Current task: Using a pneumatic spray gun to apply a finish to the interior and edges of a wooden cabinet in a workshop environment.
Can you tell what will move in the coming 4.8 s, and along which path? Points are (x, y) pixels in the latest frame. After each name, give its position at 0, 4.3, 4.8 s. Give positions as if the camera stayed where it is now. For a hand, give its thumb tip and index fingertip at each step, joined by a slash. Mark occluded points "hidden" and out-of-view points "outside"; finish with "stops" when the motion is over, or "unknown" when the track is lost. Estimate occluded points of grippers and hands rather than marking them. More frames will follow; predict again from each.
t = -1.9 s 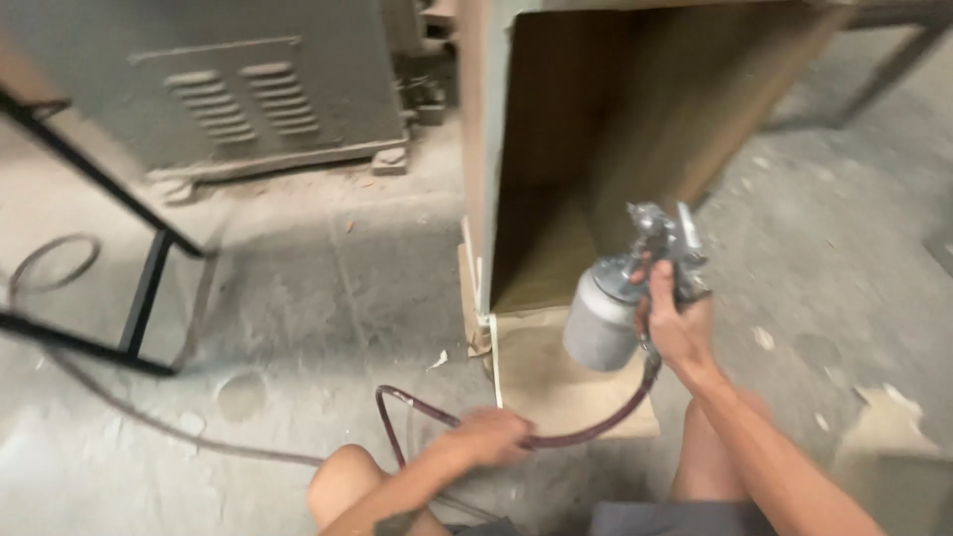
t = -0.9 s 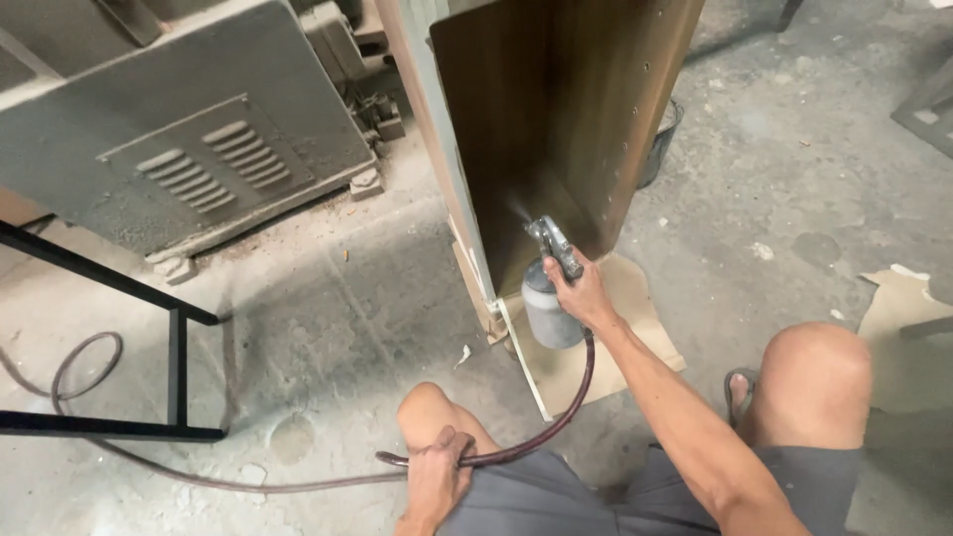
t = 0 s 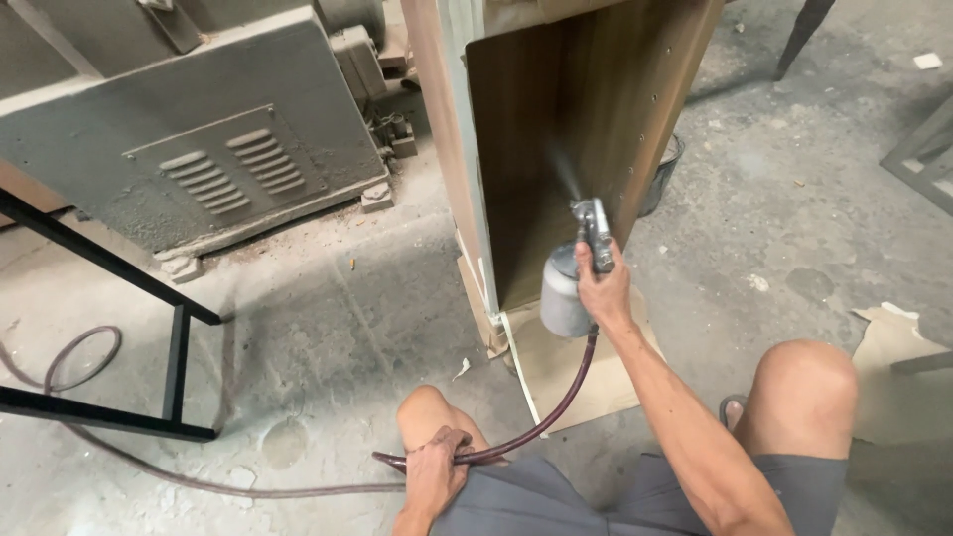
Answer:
metal spray gun with paint cup: (578, 265) (568, 60) (593, 44)
right hand: (575, 246)/(577, 246) outside/(581, 81) (594, 7)/(596, 46)

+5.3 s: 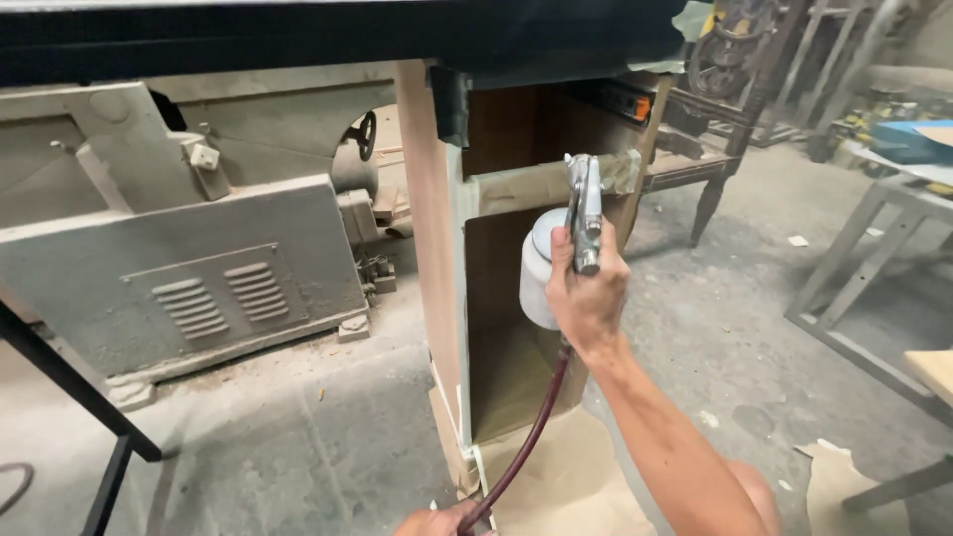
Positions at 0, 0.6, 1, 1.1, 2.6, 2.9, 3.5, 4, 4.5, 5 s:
metal spray gun with paint cup: (566, 238) (575, 265) (561, 230) (547, 225) (540, 390) (552, 389) (549, 366) (524, 331) (513, 388) (501, 358)
dark red air hose: hidden (509, 477) (507, 467) (509, 470) outside outside (453, 519) (441, 509) (425, 518) (419, 527)
right hand: (562, 229)/(577, 222) (566, 245)/(576, 242) (525, 194)/(552, 192) (519, 191)/(541, 194) (538, 377)/(541, 344) (600, 396)/(589, 380) (609, 477)/(600, 476) (610, 497)/(604, 501) (600, 511)/(594, 514) (601, 513)/(595, 516)

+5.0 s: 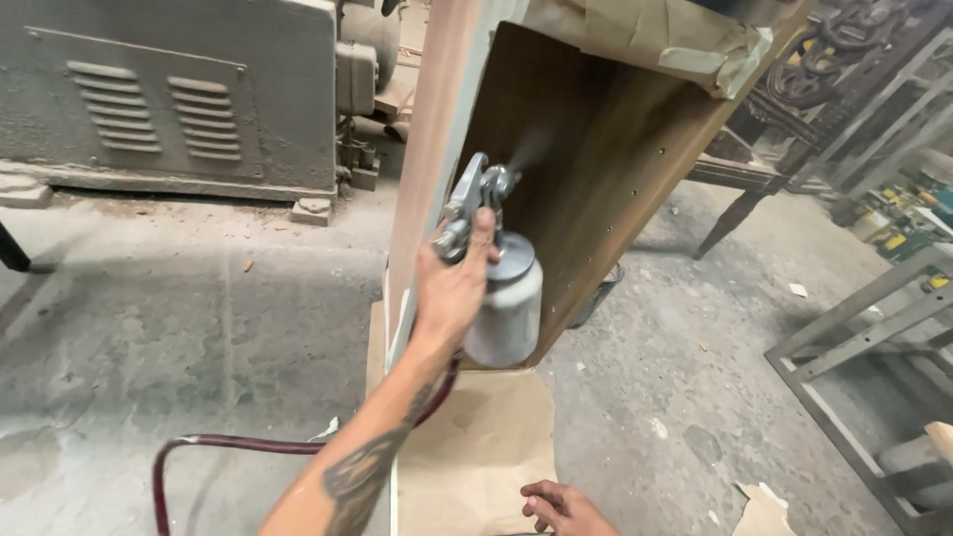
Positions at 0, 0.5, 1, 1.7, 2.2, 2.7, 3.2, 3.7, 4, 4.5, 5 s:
metal spray gun with paint cup: (491, 253) (469, 305) (475, 319) (460, 333) (450, 339) (434, 383) (448, 357) (440, 383) (464, 352) (476, 379) (524, 291)
dark red air hose: (290, 447) (267, 467) (272, 486) (265, 489) (266, 500) (227, 522) (258, 515) outside (294, 519) outside (347, 488)
left hand: (486, 214)/(498, 239) (458, 258)/(470, 289) (460, 268)/(467, 305) (455, 282)/(451, 332) (455, 285)/(449, 336) (442, 317)/(431, 371) (457, 303)/(451, 335) (459, 328)/(445, 369) (468, 301)/(468, 326) (471, 314)/(469, 349) (478, 244)/(499, 272)
right hand: (532, 495)/(521, 494) (521, 498)/(510, 497) (533, 499)/(522, 498) (528, 502)/(517, 499) (516, 500)/(505, 498) (509, 503)/(499, 500) (514, 501)/(505, 498) (511, 498)/(500, 496) (519, 500)/(507, 498) (519, 502)/(511, 499) (523, 505)/(514, 503)

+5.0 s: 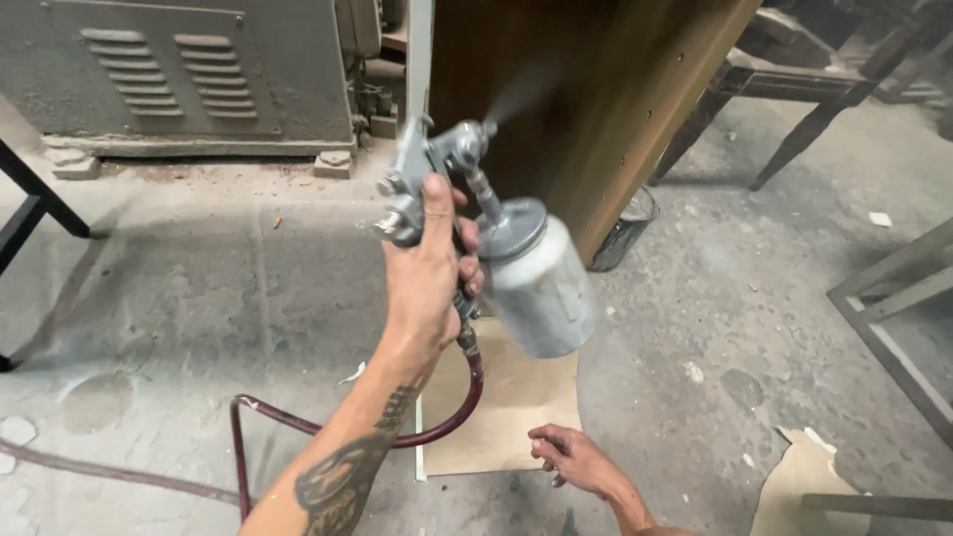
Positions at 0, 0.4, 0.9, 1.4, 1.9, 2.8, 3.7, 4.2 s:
metal spray gun with paint cup: (494, 231) (476, 312) (465, 301) (440, 307) (448, 357) (557, 369) (504, 263) (542, 274)
dark red air hose: (313, 427) (276, 472) (234, 463) (219, 445) (237, 504) outside (405, 472) (419, 478)
left hand: (437, 182)/(469, 212) (456, 245)/(468, 287) (448, 237)/(456, 286) (416, 244)/(433, 281) (479, 324)/(464, 330) (481, 344)/(484, 339) (433, 331)/(426, 341) (434, 337)/(430, 347)
right hand: (534, 442)/(527, 440) (534, 442)/(528, 440) (534, 443)/(529, 444) (531, 444)/(528, 443) (537, 394)/(533, 364) (558, 360)/(553, 378) (509, 209)/(506, 236) (546, 223)/(542, 251)

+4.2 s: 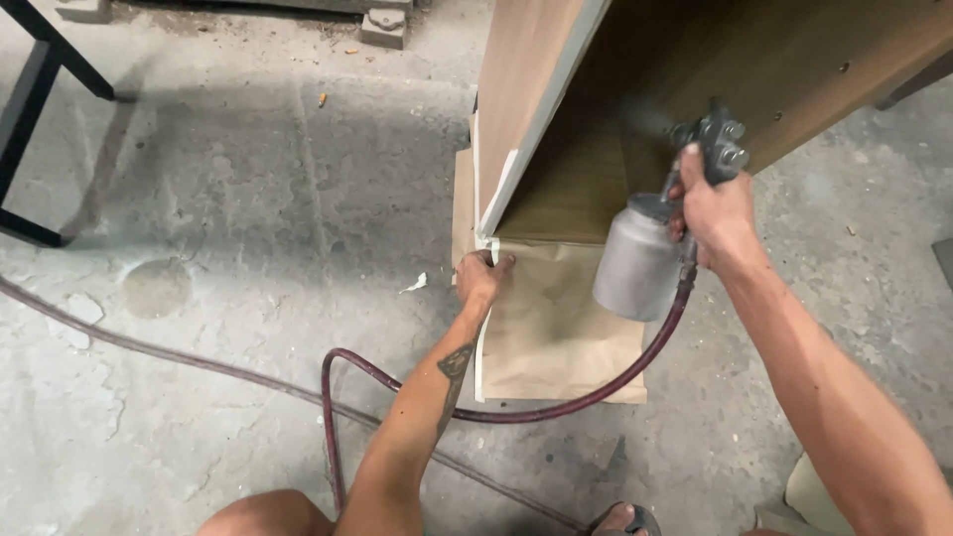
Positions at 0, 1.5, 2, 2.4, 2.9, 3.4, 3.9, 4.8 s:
metal spray gun with paint cup: (667, 211) (667, 294) (677, 317) (623, 334) (643, 344) (659, 353) (666, 351) (646, 334)
dark red air hose: (499, 417) (500, 464) (501, 475) (488, 503) (496, 499) (508, 494) (509, 491) (516, 475)
left hand: (506, 260)/(500, 270) (510, 268)/(492, 265) (507, 270)/(493, 268) (503, 266)/(493, 286) (510, 257)/(490, 283) (523, 252)/(495, 272) (540, 282)/(522, 264) (552, 292)/(559, 251)
right hand: (690, 146)/(673, 181) (698, 238)/(681, 266) (703, 262)/(688, 288) (655, 285)/(631, 307) (680, 299)/(650, 316) (694, 315)/(663, 328) (703, 317)/(670, 322) (665, 298)/(641, 307)

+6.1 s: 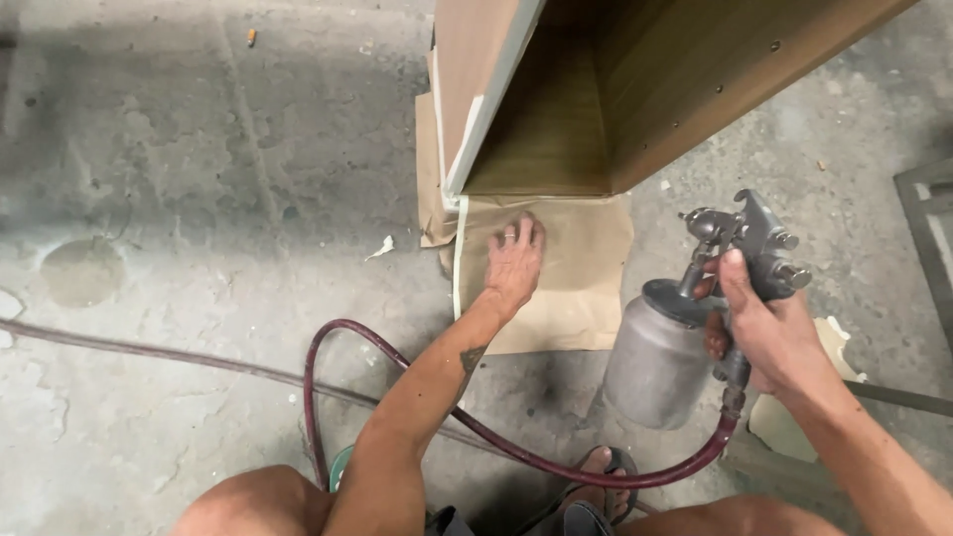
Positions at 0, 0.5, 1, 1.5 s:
metal spray gun with paint cup: (697, 301) (697, 317) (643, 306) (626, 232)
dark red air hose: (514, 453) (516, 460) (508, 480) (483, 441)
left hand: (516, 269)/(534, 223) (520, 278)/(538, 247) (511, 282)/(524, 261) (507, 285)/(497, 270)
right hand: (726, 248)/(702, 282) (723, 266)/(707, 298) (678, 250)/(646, 281) (664, 173)/(644, 218)

